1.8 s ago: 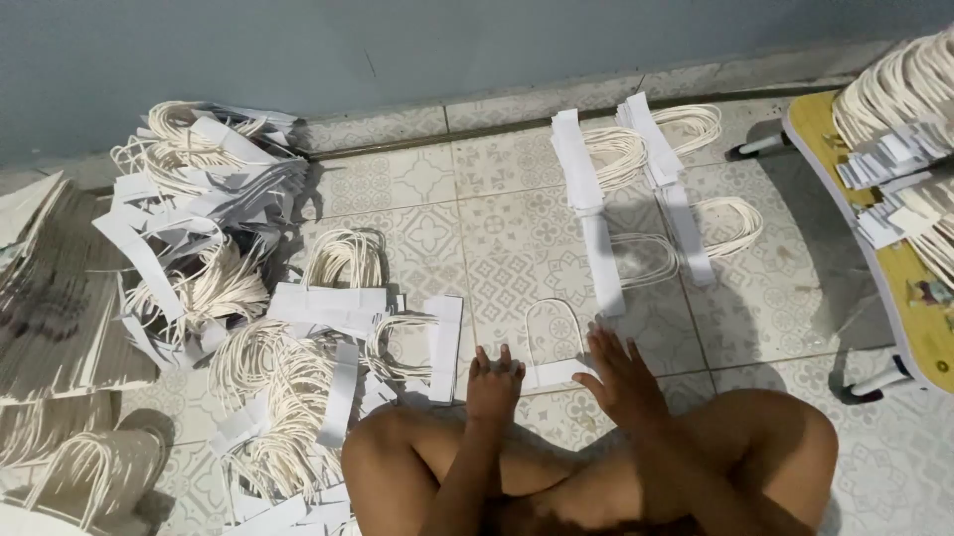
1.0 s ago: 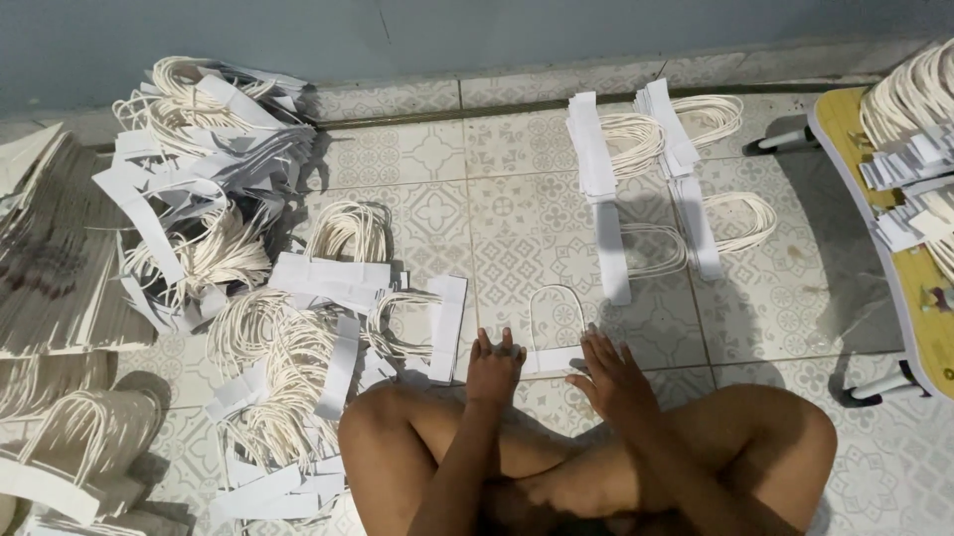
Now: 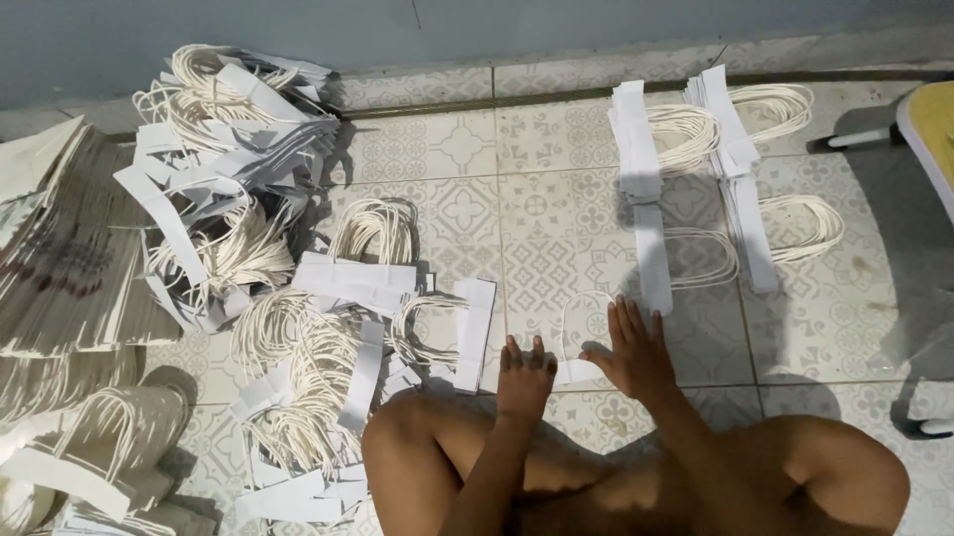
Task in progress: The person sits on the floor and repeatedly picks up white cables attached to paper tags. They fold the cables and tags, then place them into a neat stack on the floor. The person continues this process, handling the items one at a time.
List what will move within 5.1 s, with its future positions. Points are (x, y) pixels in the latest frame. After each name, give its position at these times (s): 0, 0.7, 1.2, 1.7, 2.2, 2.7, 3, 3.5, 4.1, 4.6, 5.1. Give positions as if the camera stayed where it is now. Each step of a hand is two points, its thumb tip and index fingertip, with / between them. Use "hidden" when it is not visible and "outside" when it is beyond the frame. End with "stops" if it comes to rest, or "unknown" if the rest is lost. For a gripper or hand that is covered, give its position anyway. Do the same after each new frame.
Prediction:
white cord loop with paper tag: (577, 366) (588, 367) (588, 370) (584, 370) (575, 370) (581, 368) (588, 367) (592, 367) (593, 367) (592, 363) (654, 275)
left hand: (542, 378)/(552, 359) (550, 367)/(552, 360) (554, 367)/(546, 360) (552, 367)/(550, 360) (551, 368)/(553, 359) (551, 364)/(550, 358) (552, 360)/(547, 356) (551, 378)/(554, 359) (552, 384)/(555, 357) (550, 372)/(557, 346) (612, 237)/(630, 234)
right hand: (581, 353)/(610, 304) (611, 368)/(638, 323) (595, 397)/(616, 349) (591, 385)/(612, 341) (568, 358)/(598, 314) (582, 345)/(604, 299) (630, 363)/(637, 320) (632, 385)/(624, 357) (634, 386)/(626, 356) (643, 375)/(630, 362) (659, 315)/(679, 294)

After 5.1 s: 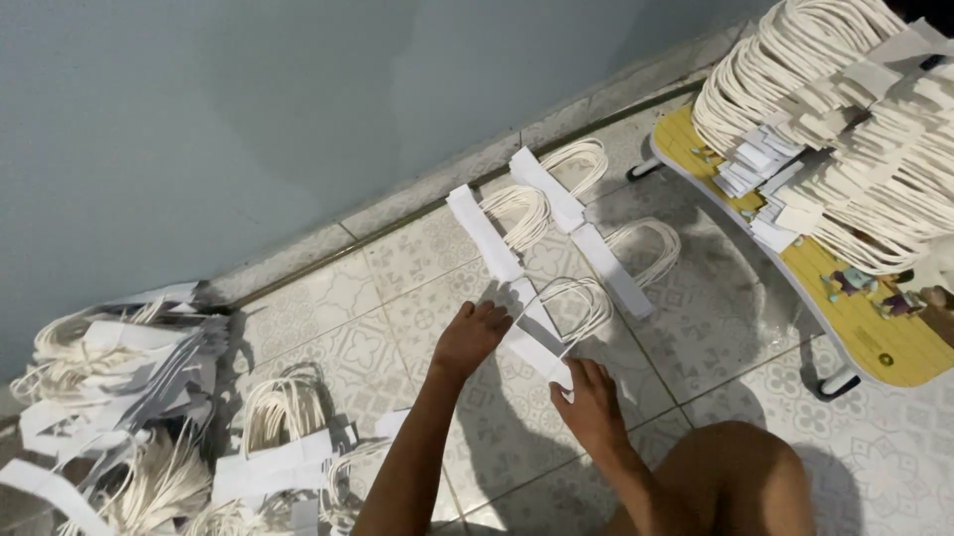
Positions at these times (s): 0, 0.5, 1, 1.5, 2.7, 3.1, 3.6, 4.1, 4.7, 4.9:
white cord loop with paper tag: (538, 350) (546, 322) stops
white cord loop with paper tag: (407, 461) (407, 461) (407, 461) (407, 461) (407, 461) (407, 461) (409, 445) (419, 455) (525, 447) (523, 449)
left hand: (488, 330)/(501, 322) (526, 289)/(536, 287) (526, 289)/(534, 283) (475, 352)/(485, 339) (476, 499)/(466, 488) (428, 505)/(400, 489) (434, 506)/(410, 492) (414, 508)/(403, 497) (498, 480)/(498, 461) (498, 483)/(497, 469)
right hand: (556, 386)/(563, 360) (550, 361)/(566, 346) (545, 357)/(561, 343) (525, 390)/(529, 380) (514, 482)/(532, 482) (426, 469)/(415, 463) (419, 452)/(398, 466) (427, 472)/(413, 459) (537, 469)/(525, 442) (538, 472)/(525, 445)

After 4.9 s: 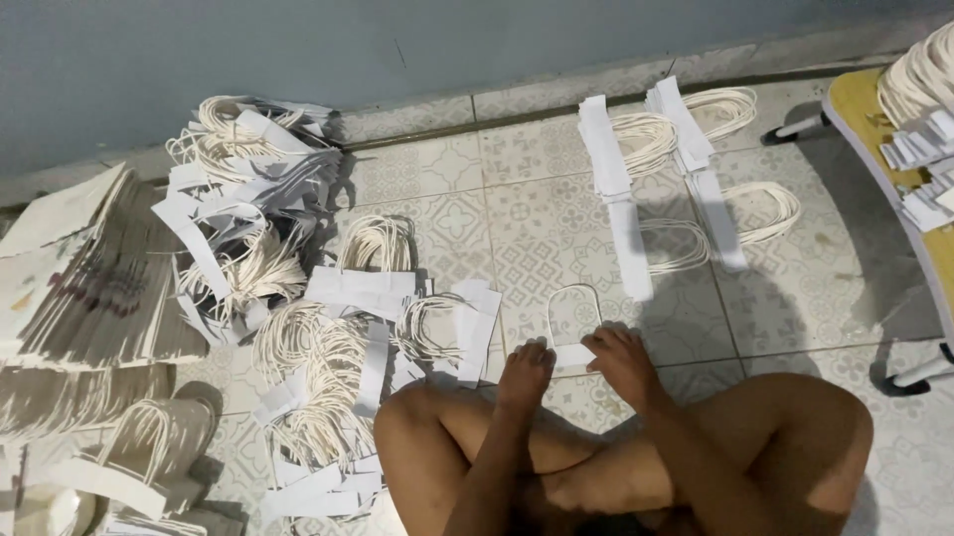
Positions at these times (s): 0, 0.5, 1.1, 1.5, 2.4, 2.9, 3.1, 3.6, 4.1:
left hand: (547, 366)/(550, 355) (536, 361)/(538, 356) (528, 360)/(526, 352) (531, 360)/(527, 352) (529, 360)/(526, 353) (529, 359)/(526, 350) (529, 358)/(526, 351) (526, 355)/(525, 351) (529, 349)/(528, 342)
right hand: (586, 369)/(582, 343) (584, 366)/(582, 344) (562, 373)/(563, 349) (535, 396)/(538, 355) (561, 391)/(590, 345) (567, 388)/(601, 341) (573, 385)/(611, 340) (532, 401)/(551, 344) (533, 395)/(534, 348)

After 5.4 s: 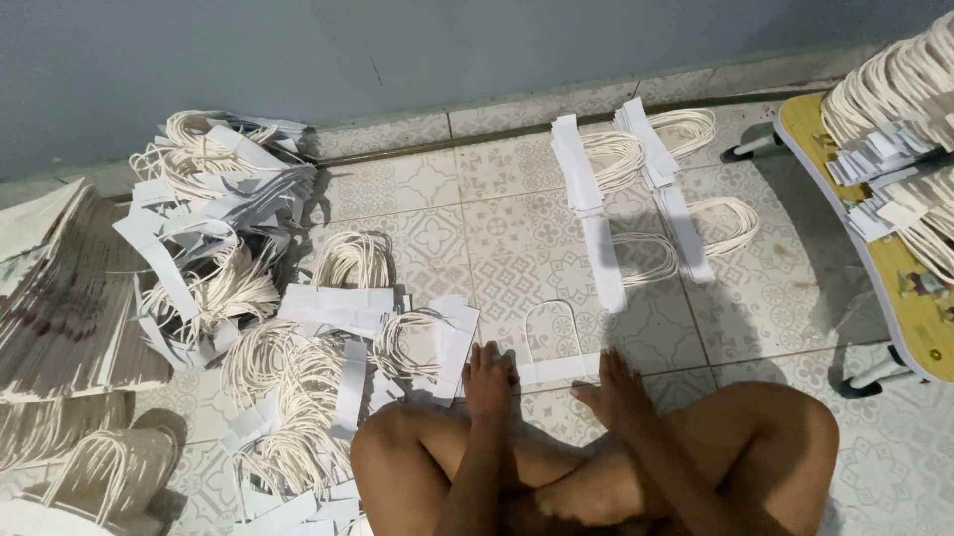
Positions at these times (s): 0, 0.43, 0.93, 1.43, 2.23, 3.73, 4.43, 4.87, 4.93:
left hand: (513, 378)/(510, 362) (509, 375)/(511, 360) (510, 370)/(511, 361) (510, 371)/(511, 364) (508, 374)/(509, 368) (508, 377)/(511, 364) (565, 409)/(578, 371) stops
right hand: (573, 398)/(603, 351) (544, 399)/(561, 351) (518, 417)/(516, 367) (524, 421)/(520, 372) (572, 405)/(595, 356) (553, 393)/(571, 345) (573, 396)/(572, 346) (576, 399)/(568, 348) (577, 403)/(568, 348)

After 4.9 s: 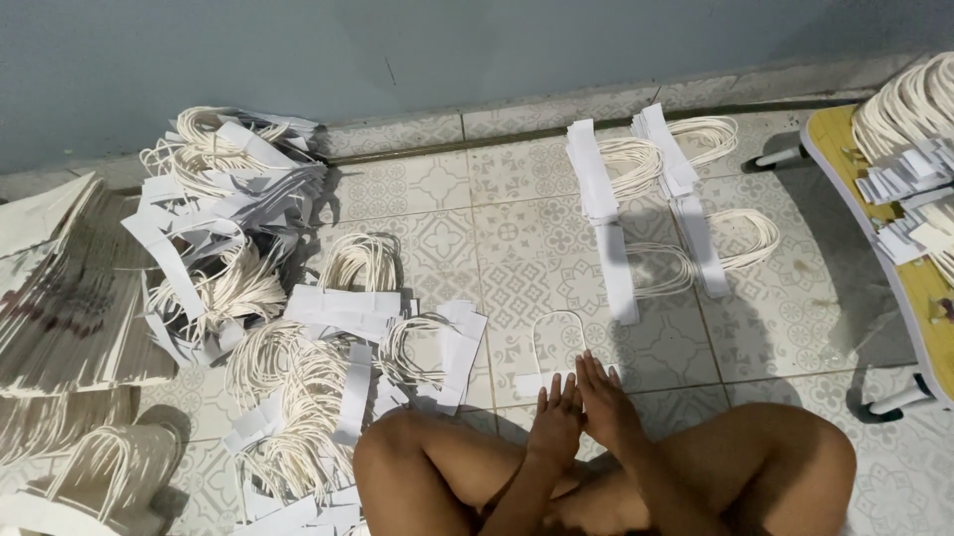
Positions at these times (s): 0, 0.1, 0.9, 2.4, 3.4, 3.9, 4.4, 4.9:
right hand: (583, 410)/(577, 358) (584, 414)/(576, 358) (584, 413)/(571, 325) (584, 436)/(584, 359) (588, 413)/(569, 324) (589, 408)/(588, 340) (587, 430)/(580, 367) (587, 429)/(583, 365)

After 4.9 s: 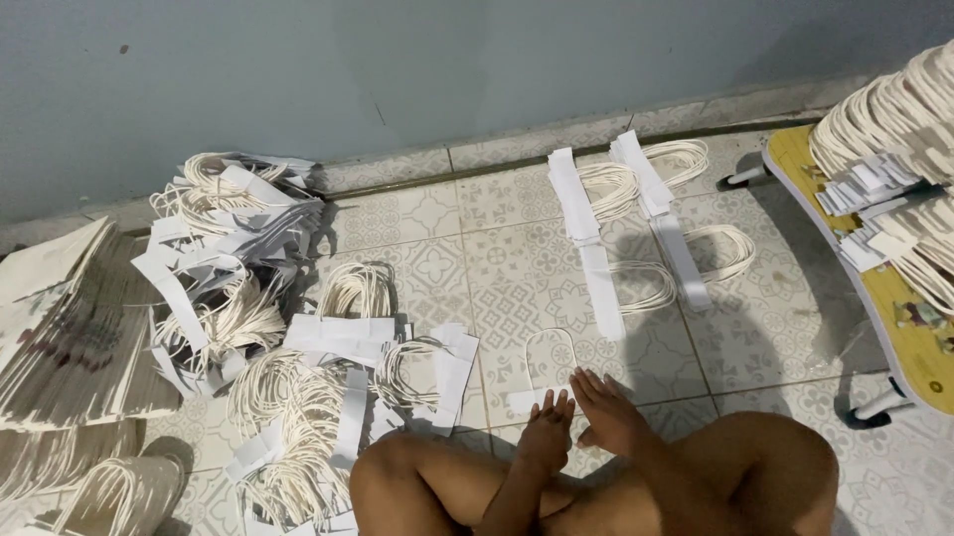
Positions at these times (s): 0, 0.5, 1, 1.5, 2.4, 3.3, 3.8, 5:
white cord loop with paper tag: (550, 392) (551, 392) (550, 392) (551, 393) (553, 391) (554, 388) (577, 314) (611, 281)
left hand: (558, 445)/(571, 401) (562, 441)/(573, 403) (555, 443)/(571, 401) (550, 437)/(569, 402) (511, 409)/(517, 382) (515, 403)/(517, 381) (534, 300)/(542, 292) (595, 260)/(616, 249)
right hand: (579, 443)/(572, 379) (574, 432)/(566, 351) (587, 420)/(563, 343) (584, 412)/(570, 350) (589, 406)/(584, 380) (589, 398)/(582, 379) (594, 344)/(599, 326) (610, 309)/(620, 306)

